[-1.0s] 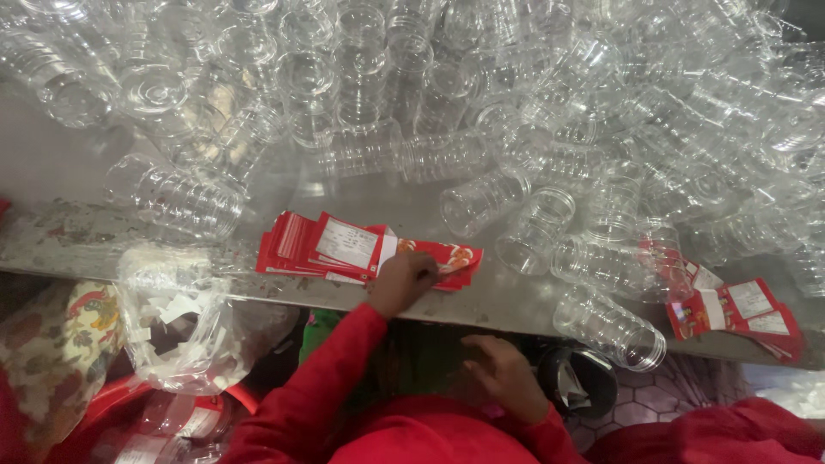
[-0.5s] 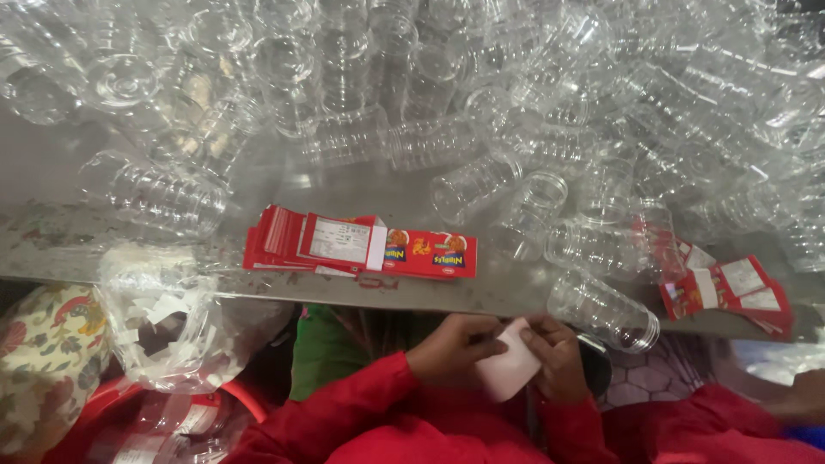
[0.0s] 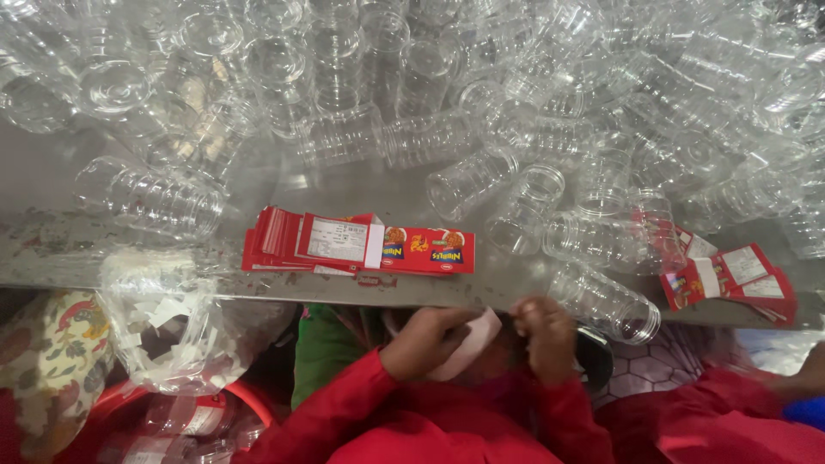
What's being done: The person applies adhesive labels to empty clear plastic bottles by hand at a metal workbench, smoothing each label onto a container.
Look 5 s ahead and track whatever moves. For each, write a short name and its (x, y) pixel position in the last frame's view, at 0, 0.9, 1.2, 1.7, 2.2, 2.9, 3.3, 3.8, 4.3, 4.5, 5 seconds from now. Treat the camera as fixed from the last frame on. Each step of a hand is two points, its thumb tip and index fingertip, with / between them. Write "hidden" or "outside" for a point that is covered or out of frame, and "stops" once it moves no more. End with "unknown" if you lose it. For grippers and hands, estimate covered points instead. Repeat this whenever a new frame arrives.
clear plastic bottle: (526, 210) (526, 210) (526, 210) (526, 210) (526, 210) (526, 210) (526, 209) (498, 287) (457, 335) (431, 352) (433, 351)
red adhesive label: (467, 345) (466, 337) (464, 311) (468, 356) (467, 352) (544, 391) (579, 383) (624, 336) (561, 337) (509, 348) (446, 349)
left hand: (467, 328)/(479, 311) (454, 325)/(464, 311) (449, 304)/(445, 301) (438, 337)/(443, 319) (463, 332)/(476, 320) (530, 377)/(558, 365) (539, 265)/(554, 250) (522, 293)/(529, 266) (460, 280)/(452, 267) (444, 326)/(437, 283) (413, 330)/(397, 327)
right hand: (516, 309)/(510, 305) (499, 311)/(494, 313) (503, 317)/(495, 304) (499, 323)/(490, 330) (488, 328)/(488, 318) (552, 356)/(551, 347) (588, 364)/(579, 357) (628, 339)/(629, 330) (579, 323)/(574, 317) (526, 335)/(523, 334) (471, 329)/(474, 330)

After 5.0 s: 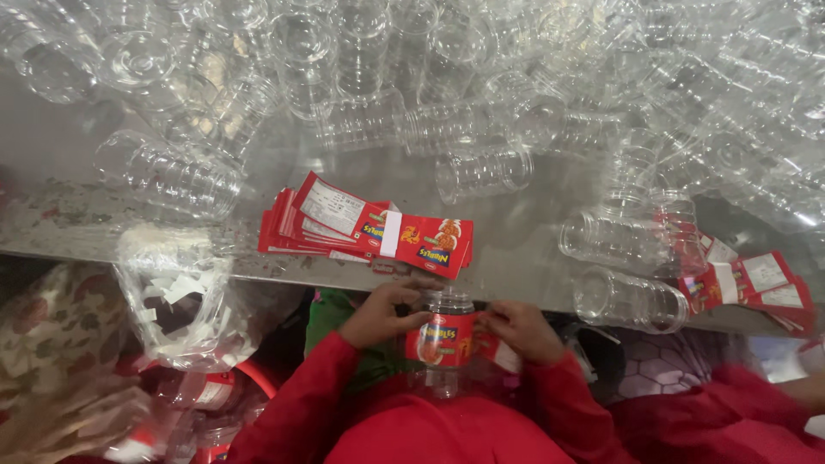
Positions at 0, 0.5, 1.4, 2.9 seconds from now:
clear plastic bottle: (445, 342) (454, 334) (456, 312) (540, 220)
red adhesive label: (458, 340) (457, 308) (458, 312) (532, 231)
red adhesive label: (384, 228) (384, 228) (384, 228) (452, 246)
left hand: (426, 320)/(409, 316) (432, 273)/(436, 284) (450, 320)/(441, 293) (476, 237)/(479, 241)
right hand: (483, 322)/(487, 322) (463, 353)/(467, 300) (476, 306)/(483, 301) (535, 323)/(550, 284)

